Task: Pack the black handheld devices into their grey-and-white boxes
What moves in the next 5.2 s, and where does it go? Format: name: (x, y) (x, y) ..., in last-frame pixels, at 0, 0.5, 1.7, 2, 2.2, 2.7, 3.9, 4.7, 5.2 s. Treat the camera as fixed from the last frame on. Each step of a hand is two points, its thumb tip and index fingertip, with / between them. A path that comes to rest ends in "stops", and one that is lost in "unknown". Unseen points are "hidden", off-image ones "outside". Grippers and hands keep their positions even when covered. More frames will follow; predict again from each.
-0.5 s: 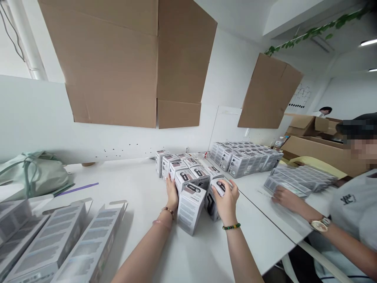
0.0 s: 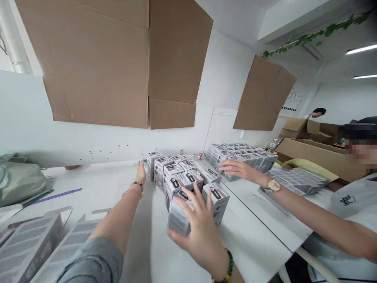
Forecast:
grey-and-white box: (182, 214) (196, 214) (208, 210) (208, 210) (208, 210) (208, 210) hidden hidden hidden
grey-and-white box: (151, 165) hidden (163, 166) stops
grey-and-white box: (74, 245) (74, 245) (97, 253) outside outside hidden outside outside (123, 247)
black handheld device: hidden (121, 175) (121, 175) (121, 175) (121, 175) (118, 180) outside hidden hidden
right hand: (173, 226)/(175, 200) (200, 207)/(188, 194) (145, 245)/(148, 217) outside/(108, 229) (104, 221)/(102, 209) (105, 184)/(109, 178) outside/(100, 228) outside (118, 246)/(108, 236)

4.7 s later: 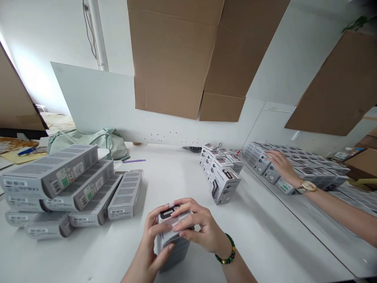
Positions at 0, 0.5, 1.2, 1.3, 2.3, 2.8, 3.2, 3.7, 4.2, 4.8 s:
grey-and-white box: (173, 237) (187, 201) (204, 175) stops
grey-and-white box: (126, 194) (126, 194) (149, 208) (159, 212) (160, 225) (138, 219) stops
grey-and-white box: hidden hidden hidden hidden hidden hidden hidden (176, 244) (182, 240) (184, 247)
left hand: (168, 237)/(171, 228) (149, 223)/(150, 210) (149, 230)/(157, 209) (154, 239)/(161, 214) unknown
right hand: (181, 238)/(171, 233) (188, 198)/(183, 189) (166, 213)/(167, 200) (166, 215)/(167, 199) (166, 221)/(170, 206) (159, 211)/(161, 195) (145, 252)/(134, 239) (177, 259)/(178, 215) (198, 261)/(184, 235) (178, 279)/(171, 241)

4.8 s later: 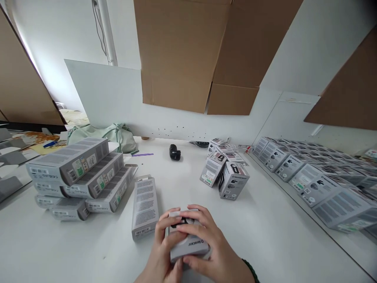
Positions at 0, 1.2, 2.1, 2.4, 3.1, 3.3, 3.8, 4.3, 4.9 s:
grey-and-white box: (188, 237) (175, 231) (182, 228) (184, 227) (187, 230) (188, 233) (188, 233) (188, 227) (247, 203)
black handheld device: (174, 153) (174, 153) (196, 146) (174, 202) hidden hidden hidden hidden hidden
left hand: (182, 264)/(188, 235) (156, 209)/(152, 198) unknown
right hand: (181, 266)/(175, 231) (196, 167)/(187, 164) (227, 143)/(216, 129) (173, 199)/(166, 186) (196, 224)/(204, 187) (192, 245)/(184, 228) (195, 233)/(187, 237) (200, 227)/(189, 222) (203, 226)/(197, 229)

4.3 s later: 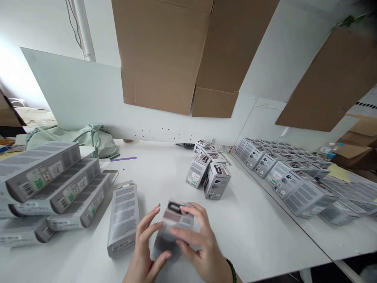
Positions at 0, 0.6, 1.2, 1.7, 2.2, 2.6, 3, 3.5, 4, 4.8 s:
grey-and-white box: (173, 233) (230, 201) stops
grey-and-white box: hidden hidden hidden hidden outside (161, 246) (170, 241) (169, 248) (172, 245) (153, 233)
black handheld device: hidden hidden hidden hidden hidden hidden hidden hidden (157, 148) (154, 157)
left hand: (163, 247)/(162, 228) (66, 248)/(67, 239) unknown
right hand: (184, 234)/(172, 230) (187, 232)/(180, 236) (153, 260)/(146, 269) (157, 262)/(150, 271) outside/(110, 252) (170, 276)/(172, 221) (167, 265)/(169, 235) outside/(165, 244) (180, 229)/(167, 218) (153, 160)/(156, 154)

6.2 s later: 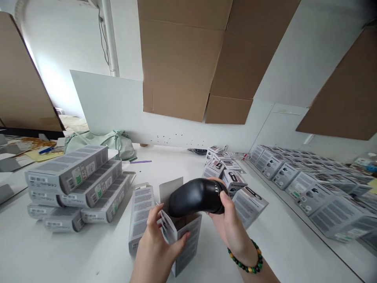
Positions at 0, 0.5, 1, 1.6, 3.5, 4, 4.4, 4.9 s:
grey-and-white box: (182, 234) (186, 224) (184, 226) (187, 227) (223, 195) stops
black handheld device: (197, 197) (190, 213) hidden hidden hidden hidden hidden hidden
left hand: (180, 228)/(160, 206) (183, 231)/(174, 206) (186, 233)/(182, 219) (187, 236)/(184, 218) unknown
right hand: (220, 187)/(206, 183) (186, 212)/(184, 200) (190, 210)/(192, 180) (190, 235)/(183, 231) outside/(174, 276) unknown

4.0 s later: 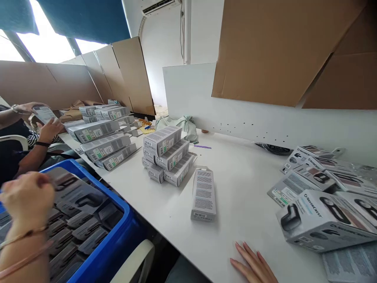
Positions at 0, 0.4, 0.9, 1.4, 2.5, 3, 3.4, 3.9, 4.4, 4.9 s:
grey-and-white box: hidden hidden (268, 256) (280, 253) (266, 254) (274, 258) (259, 246) (236, 231) (230, 220) (232, 223)
black handheld device: hidden hidden hidden hidden hidden hidden (253, 142) (253, 142) (234, 155) (296, 146)

